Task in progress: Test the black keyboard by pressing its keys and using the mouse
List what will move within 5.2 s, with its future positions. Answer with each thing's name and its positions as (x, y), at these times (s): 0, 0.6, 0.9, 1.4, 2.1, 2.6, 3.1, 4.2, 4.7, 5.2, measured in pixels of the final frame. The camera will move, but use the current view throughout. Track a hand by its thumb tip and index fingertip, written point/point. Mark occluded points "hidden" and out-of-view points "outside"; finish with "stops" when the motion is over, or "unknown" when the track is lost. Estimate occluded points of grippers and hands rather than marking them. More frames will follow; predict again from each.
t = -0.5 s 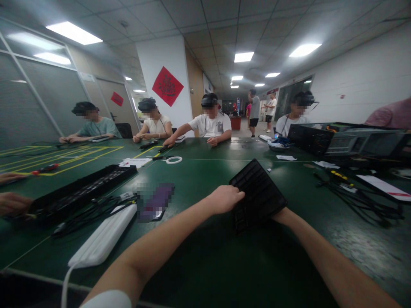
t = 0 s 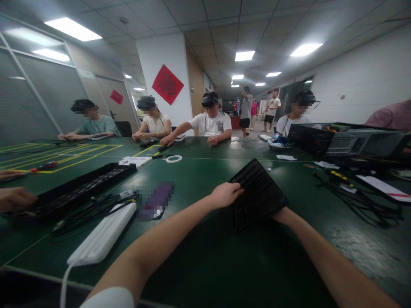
black keyboard: (258, 194) (258, 195) (258, 195) (258, 194) (175, 160) (158, 172) hidden (257, 195) stops
left hand: (243, 191)/(237, 196) (236, 190)/(238, 189) (244, 195)/(242, 189) (255, 213)/(248, 185) (184, 164)/(173, 161) (165, 170)/(154, 171) unknown
right hand: (262, 194)/(255, 190) (258, 194)/(250, 190) (259, 192)/(251, 188) (258, 195)/(254, 189) (296, 194)/(298, 187) (298, 187)/(308, 182) (297, 195)/(301, 189) unknown

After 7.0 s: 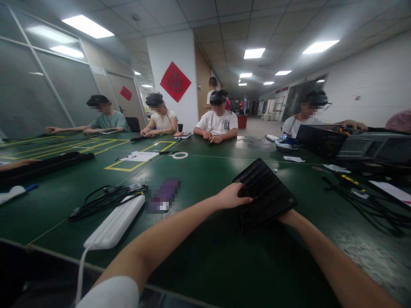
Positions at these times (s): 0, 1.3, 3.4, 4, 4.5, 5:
black keyboard: (263, 195) (162, 168) (256, 201) (257, 201) (256, 205) (253, 205)
left hand: (253, 201)/(248, 192) (166, 170)/(160, 170) (239, 195)/(234, 198) (238, 196)/(234, 201) (230, 198)/(231, 198) (242, 203)/(236, 192)
right hand: (262, 193)/(254, 191) (301, 198)/(303, 191) unknown

